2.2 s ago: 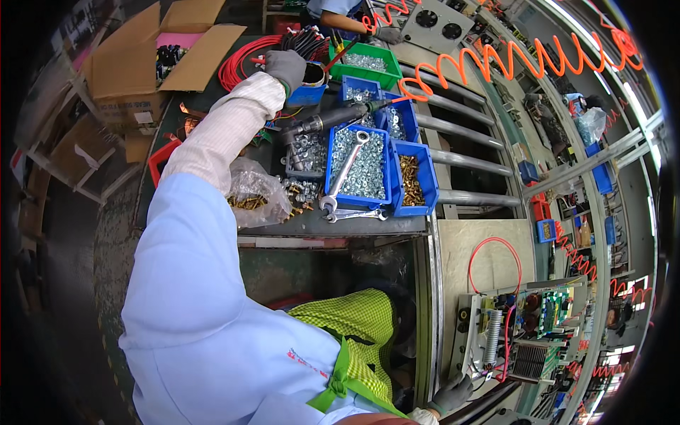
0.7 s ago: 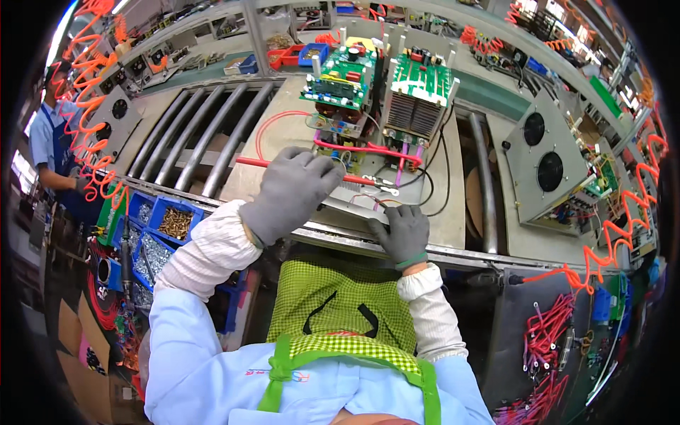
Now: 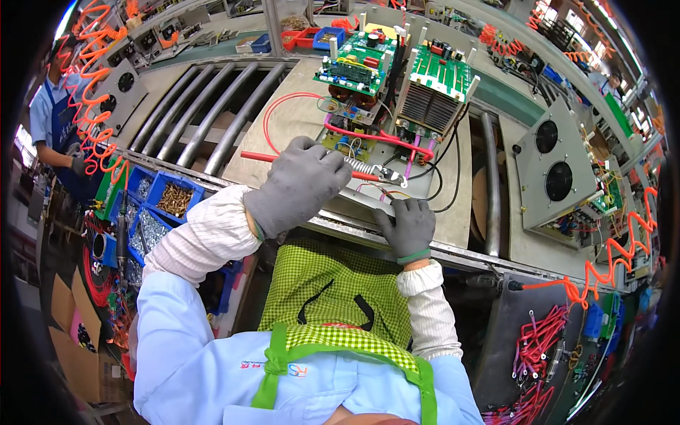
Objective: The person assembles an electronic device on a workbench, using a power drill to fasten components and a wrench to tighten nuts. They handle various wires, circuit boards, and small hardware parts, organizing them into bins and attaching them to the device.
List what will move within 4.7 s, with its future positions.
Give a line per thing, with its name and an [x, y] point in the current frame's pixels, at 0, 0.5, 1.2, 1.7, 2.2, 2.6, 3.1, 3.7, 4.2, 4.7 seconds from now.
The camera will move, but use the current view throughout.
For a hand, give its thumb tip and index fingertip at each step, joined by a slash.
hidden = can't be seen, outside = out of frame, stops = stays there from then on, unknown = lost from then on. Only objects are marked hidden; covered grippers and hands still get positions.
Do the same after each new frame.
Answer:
red-handled wrench tool: [319, 168] [217, 152] [67, 257] [79, 262] stops
left hand: [328, 184]/[340, 170] [218, 179]/[212, 156] [77, 254]/[75, 253] [89, 251]/[86, 257] [159, 244]/[163, 238] [160, 237]/[162, 227] [159, 236]/[159, 227] [110, 214]/[109, 212] [129, 201]/[129, 204] [113, 175]/[116, 171]
right hand: [378, 212]/[395, 205] [389, 212]/[401, 197] [302, 251]/[301, 236] [283, 258]/[275, 248] [196, 215]/[190, 202] [193, 204]/[184, 194] [188, 205]/[186, 204] [201, 206]/[194, 197] [248, 232]/[242, 223] [265, 240]/[260, 231]

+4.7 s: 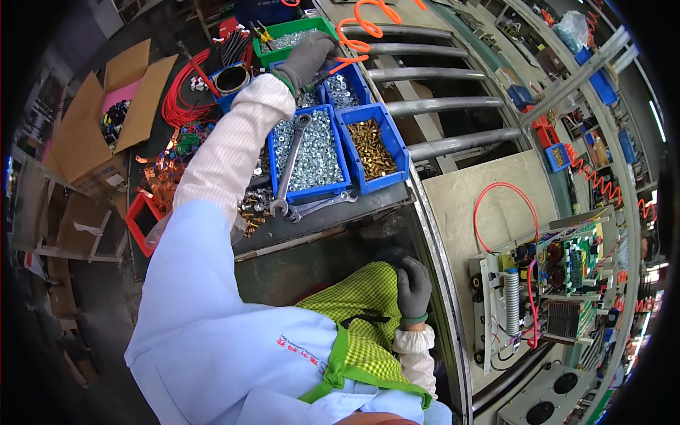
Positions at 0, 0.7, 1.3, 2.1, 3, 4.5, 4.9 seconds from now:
small circuit board with blue capacitors and red wires: hidden hidden hidden hidden hidden [247, 174] [449, 302]
small silver nut and washers: hidden hidden hidden [180, 148] [175, 169] hidden hidden
left hand: [333, 44]/[339, 45] [349, 93]/[346, 92] [344, 89]/[342, 88] [178, 126]/[189, 123] [173, 149]/[184, 141] [235, 172]/[257, 191] [437, 284]/[439, 313]
right hand: [403, 272]/[407, 261] [398, 285]/[402, 275] [397, 295]/[400, 286] [377, 293]/[377, 283] [287, 224]/[282, 212] [355, 289]/[356, 272] [450, 324]/[473, 298]

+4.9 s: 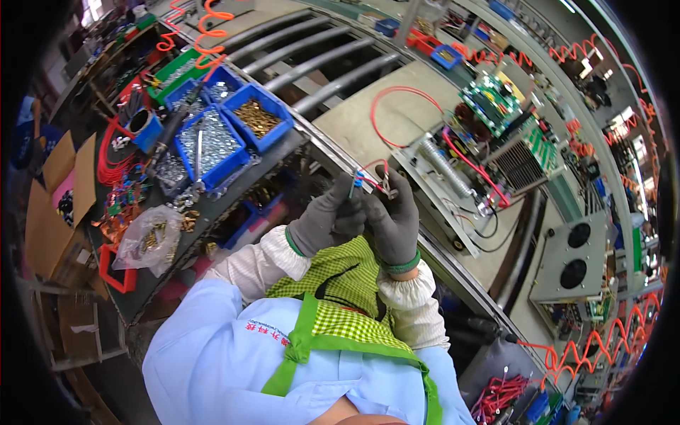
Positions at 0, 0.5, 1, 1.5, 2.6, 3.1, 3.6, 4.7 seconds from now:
small circuit board with blue capacitors and red wires: [357, 183] [401, 219] [395, 233] [386, 221] [376, 225] [379, 235] hidden hidden
left hand: [336, 174]/[358, 200] [385, 205]/[385, 234] [385, 227]/[397, 214] [371, 192]/[379, 198] [379, 190]/[385, 204] [368, 190]/[370, 180] [394, 218]/[396, 218] [403, 249]/[392, 239]
right hand: [368, 199]/[380, 170] [424, 221]/[434, 206] [416, 213]/[411, 223] [423, 216]/[411, 230] [411, 229]/[397, 228] [416, 222]/[405, 230] [413, 230]/[419, 213] [417, 239]/[416, 228]

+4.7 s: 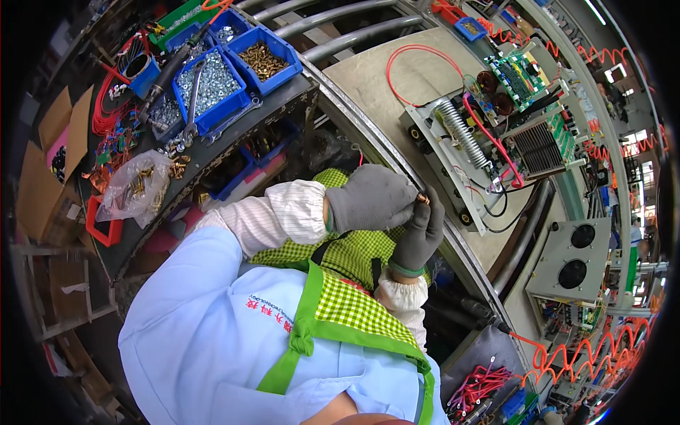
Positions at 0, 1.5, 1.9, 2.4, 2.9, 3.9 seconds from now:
small circuit board with blue capacitors and red wires: hidden hidden [444, 243] [437, 250] [455, 243] [472, 228]
brass bolt: [422, 199] [475, 232] [471, 224] [470, 226] [491, 231] [490, 192]
left hand: [409, 213]/[398, 201] [456, 238]/[457, 228] [462, 233]/[460, 228] [460, 232]/[459, 227] [466, 219]/[469, 204] [470, 165]/[479, 159]
right hand: [426, 204]/[425, 192] [476, 239]/[478, 225] [466, 236]/[471, 221] [467, 235]/[479, 223] [491, 237]/[501, 228] [490, 200]/[493, 191]

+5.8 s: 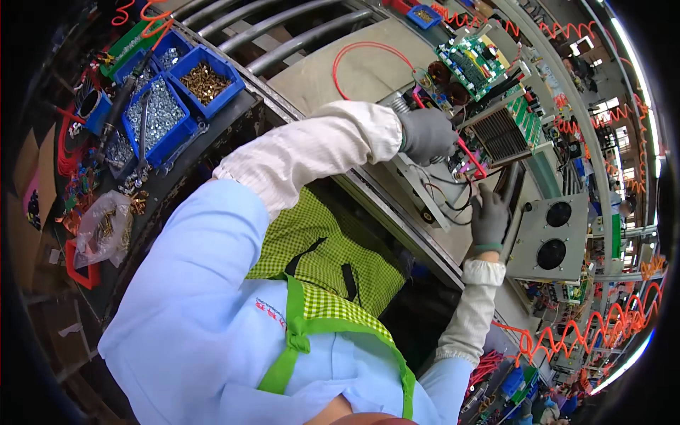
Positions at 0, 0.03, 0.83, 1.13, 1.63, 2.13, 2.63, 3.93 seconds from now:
black pneumatic power drill: [460, 305] [460, 305] [460, 305] [460, 305] [460, 305] [460, 305] [460, 305] [558, 219]
left hand: [426, 157]/[436, 149] [426, 157]/[436, 150] [437, 209]/[443, 190] [437, 212]/[450, 181] [434, 210]/[446, 172] [441, 207]/[449, 209] [446, 217]/[449, 220] [449, 162]/[450, 174]
right hand: [475, 200]/[481, 182] [473, 199]/[478, 181] [435, 208]/[444, 194] [433, 204]/[437, 194] [428, 206]/[431, 198] [444, 214]/[443, 207] [457, 238]/[455, 227] [563, 202]/[568, 194]

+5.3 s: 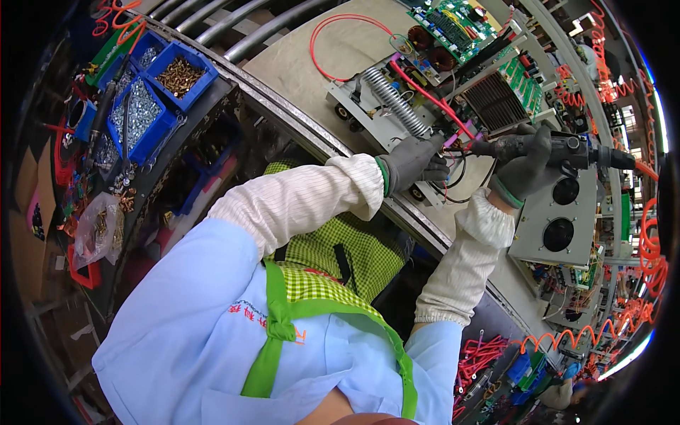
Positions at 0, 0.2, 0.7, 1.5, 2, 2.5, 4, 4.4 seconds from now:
black pneumatic power drill: [547, 150] [544, 150] [548, 151] [543, 154] [545, 156] [545, 153] [555, 144] [549, 136]
small silver open-end wrench: [167, 146] [167, 146] [167, 146] [167, 146] [167, 146] [168, 144] [396, 181] [416, 164]
left hand: [447, 144]/[444, 152] [456, 163]/[452, 163] [453, 155]/[453, 157] [460, 154]/[455, 158] [172, 150]/[169, 141] [173, 153]/[172, 141] [414, 177]/[417, 178] [412, 179]/[417, 174]
right hand: [543, 131]/[552, 128] [542, 132]/[551, 128] [547, 132]/[552, 129] [549, 132]/[531, 129] [545, 137]/[541, 124] [545, 137]/[540, 121] [532, 120]/[533, 118] [536, 120]/[535, 110]

